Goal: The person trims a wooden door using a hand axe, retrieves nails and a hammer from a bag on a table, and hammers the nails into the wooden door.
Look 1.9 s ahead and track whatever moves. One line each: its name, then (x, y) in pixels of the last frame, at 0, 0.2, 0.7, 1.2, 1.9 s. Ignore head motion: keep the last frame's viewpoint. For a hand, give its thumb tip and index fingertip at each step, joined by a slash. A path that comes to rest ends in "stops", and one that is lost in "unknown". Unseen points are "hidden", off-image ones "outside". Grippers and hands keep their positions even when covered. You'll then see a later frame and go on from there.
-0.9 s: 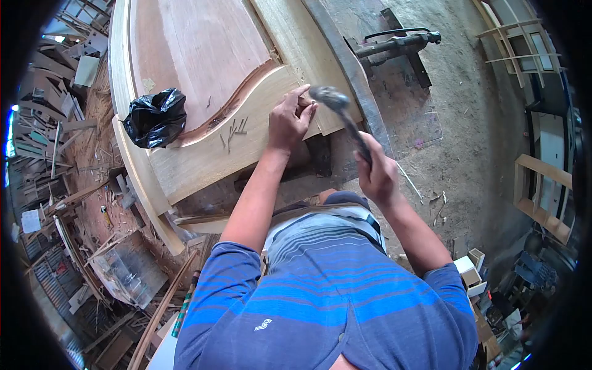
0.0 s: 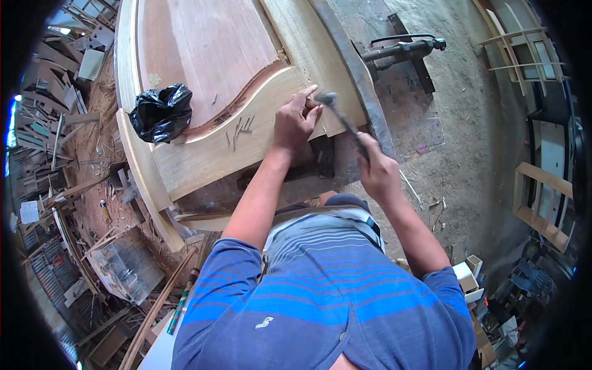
metal hammer with dark handle: (347, 123) (356, 112) (362, 109) (346, 114) (147, 163)
left hand: (321, 107)/(314, 88) (319, 106)/(316, 92) (294, 94)/(291, 87) (189, 160)/(187, 158) (140, 170)/(138, 168)
right hand: (360, 155)/(363, 132) (363, 148)/(370, 126) (364, 140)/(371, 122) (352, 145)/(355, 129) (167, 176)/(152, 163)

